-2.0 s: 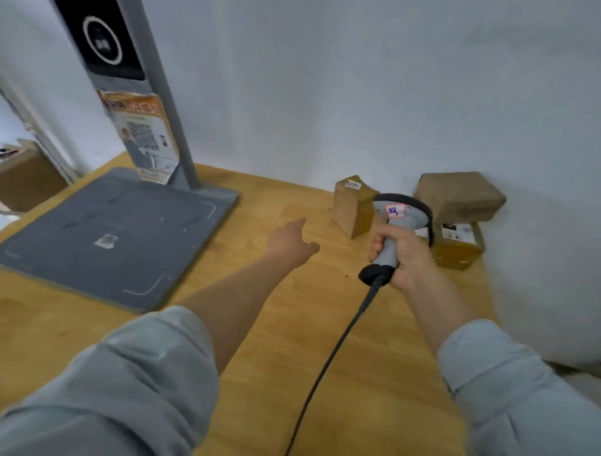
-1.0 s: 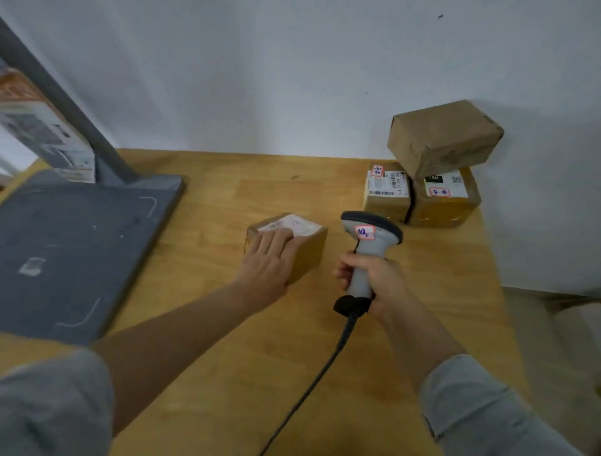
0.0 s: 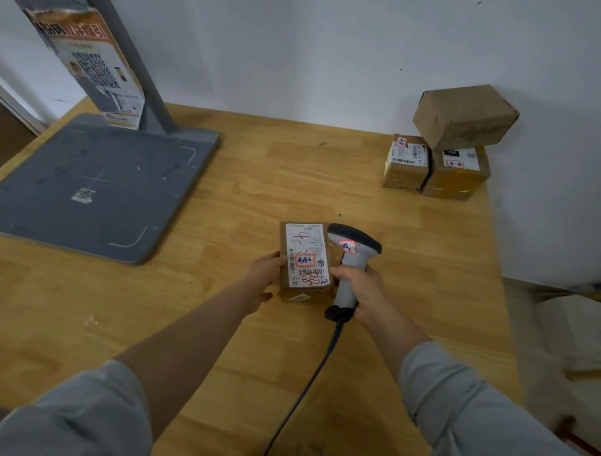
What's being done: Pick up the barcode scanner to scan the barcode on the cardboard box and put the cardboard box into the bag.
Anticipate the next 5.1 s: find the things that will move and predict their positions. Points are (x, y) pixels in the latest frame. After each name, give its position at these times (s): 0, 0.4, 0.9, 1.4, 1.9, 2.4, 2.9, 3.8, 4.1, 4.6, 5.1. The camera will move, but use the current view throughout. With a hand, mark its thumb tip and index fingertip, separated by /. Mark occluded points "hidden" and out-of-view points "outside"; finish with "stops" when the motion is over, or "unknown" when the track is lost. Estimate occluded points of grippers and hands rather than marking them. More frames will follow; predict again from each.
gray corded barcode scanner: (351, 260) (331, 250) (238, 269) (159, 307) (122, 325) (56, 352) outside (8, 367) (199, 276) (439, 196) (451, 197)
small cardboard box with red-scribbled label: (305, 260) (267, 221) (171, 236) (95, 271) (64, 283) (17, 307) outside outside stops
left hand: (288, 258)/(284, 254) (251, 244)/(239, 228) (142, 241)/(138, 243) (59, 268)/(44, 274) (12, 284)/outside outside outside outside (140, 263)/(115, 230) (362, 196)/(357, 167) (402, 183)/(415, 151)
right hand: (327, 270)/(335, 264) (300, 264)/(308, 252) (221, 303)/(231, 295) (152, 340)/(155, 327) (113, 363)/(122, 350) (37, 400)/(51, 374) outside outside (168, 273)/(176, 289) (418, 183)/(411, 199) (434, 192)/(433, 199)

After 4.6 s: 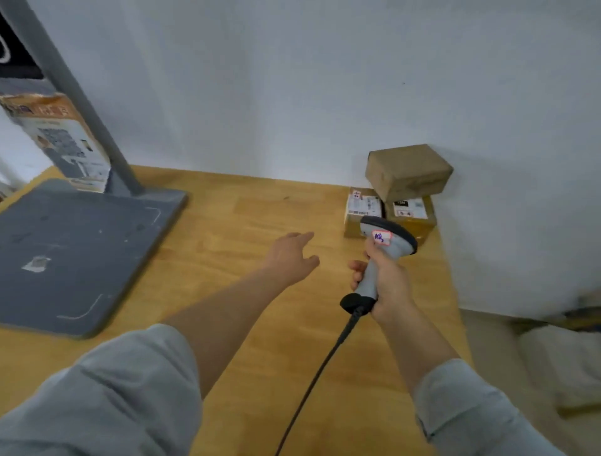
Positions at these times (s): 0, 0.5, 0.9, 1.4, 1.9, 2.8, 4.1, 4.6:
gray corded barcode scanner: (383, 251) (402, 248) (402, 262) (370, 274) (287, 278) (73, 367) outside (1, 385)
small cardboard box with barcode label and red sticker: (362, 211) (366, 208) (340, 241) (325, 277) (222, 267) outside outside outside
left hand: (317, 252)/(312, 224) (361, 233)/(371, 204) (345, 273)/(346, 244) (303, 259)/(301, 260) (200, 277)/(199, 276) outside outside outside
right hand: (363, 240)/(360, 254) (387, 243)/(386, 250) (383, 255)/(384, 261) (353, 265)/(354, 272) (263, 277)/(266, 288) (30, 398)/(48, 410) outside outside

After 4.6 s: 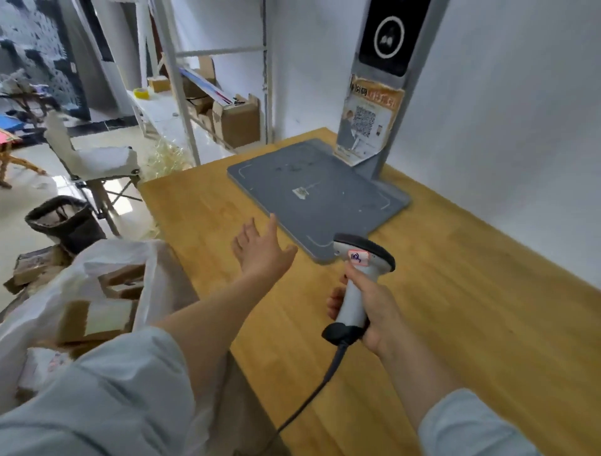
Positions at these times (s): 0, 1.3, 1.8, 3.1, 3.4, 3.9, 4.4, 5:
gray corded barcode scanner: (361, 273) outside outside (587, 432) (566, 395) (530, 342) (503, 332) (448, 316)
larger plain brown cardboard box: hidden outside outside (437, 338) (441, 311) (393, 277) (369, 277) (330, 271)
left hand: (291, 241)/(270, 212) outside outside/(600, 349) (450, 382)/(410, 308) (451, 343)/(403, 306) (394, 311)/(369, 275) (374, 314)/(333, 262) (331, 301)/(300, 265)
right hand: (339, 264)/(336, 280) outside outside (538, 414)/(545, 415) (525, 382)/(524, 383) (483, 340)/(490, 350) (457, 329)/(466, 343) (405, 316)/(411, 327)

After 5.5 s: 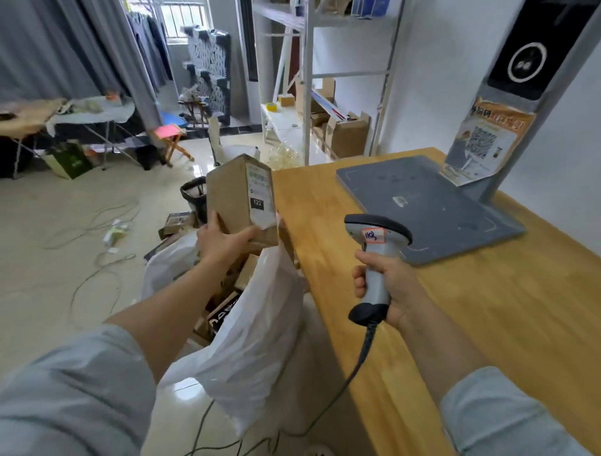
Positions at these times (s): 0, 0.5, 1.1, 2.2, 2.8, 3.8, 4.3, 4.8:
gray corded barcode scanner: (378, 252) (343, 254) (428, 269) outside outside (597, 345) (568, 298) (548, 283)
larger plain brown cardboard box: (242, 204) (222, 253) (237, 255) stops
yellow-taped cardboard box with 15H label: hidden hidden hidden outside outside (518, 276) (456, 238) (438, 229)
left hand: (261, 226)/(230, 214) (233, 273)/(214, 257) (358, 253)/(359, 227) outside outside (484, 296)/(461, 266) (431, 265)/(403, 225) (412, 253)/(385, 221)
right hand: (350, 256)/(356, 260) (320, 260)/(325, 263) (400, 269)/(404, 273) outside outside (546, 339)/(562, 332) (517, 298)/(528, 301) (495, 286)/(505, 285)

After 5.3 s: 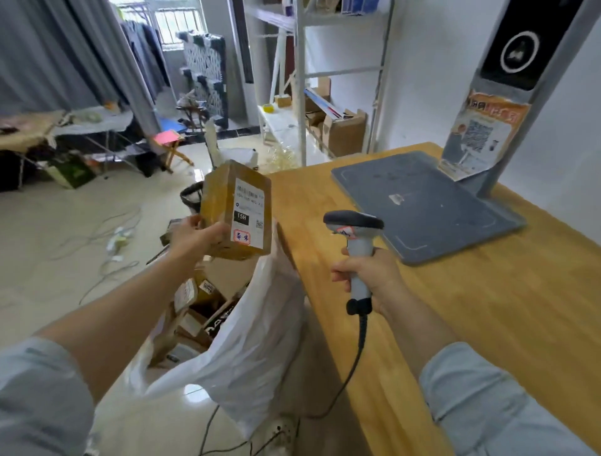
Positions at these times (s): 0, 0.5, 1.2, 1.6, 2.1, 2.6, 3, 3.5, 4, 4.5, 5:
gray corded barcode scanner: (358, 244) (274, 187) (244, 202) (241, 165) (237, 178) (226, 158) (234, 189) (231, 210) (238, 249) (258, 182) (268, 214)
yellow-taped cardboard box with 15H label: (236, 210) (177, 209) (194, 190) (226, 192) (192, 203) stops
large white woven bag: (230, 329) (230, 329) (230, 329) (231, 290) (225, 306) (215, 280) (197, 286) (194, 279) (200, 280) (193, 235) (200, 253)
left hand: (231, 226)/(214, 216) (188, 216)/(176, 212) (200, 216)/(196, 198) (228, 219)/(231, 204) (160, 251)/(133, 258) (113, 222)/(115, 234) (133, 258)/(127, 266) (126, 289)/(126, 292) (135, 293)/(137, 299) (105, 227)/(114, 235) (134, 258)/(137, 269)
right hand: (331, 265)/(340, 254) (267, 210)/(273, 201) (251, 214)/(254, 209) (241, 180)/(244, 173) (238, 192)/(241, 187) (227, 176)/(229, 169) (231, 202)/(235, 200) (216, 230)/(232, 217) (235, 268)/(245, 257) (248, 199)/(253, 195) (254, 225)/(266, 227)

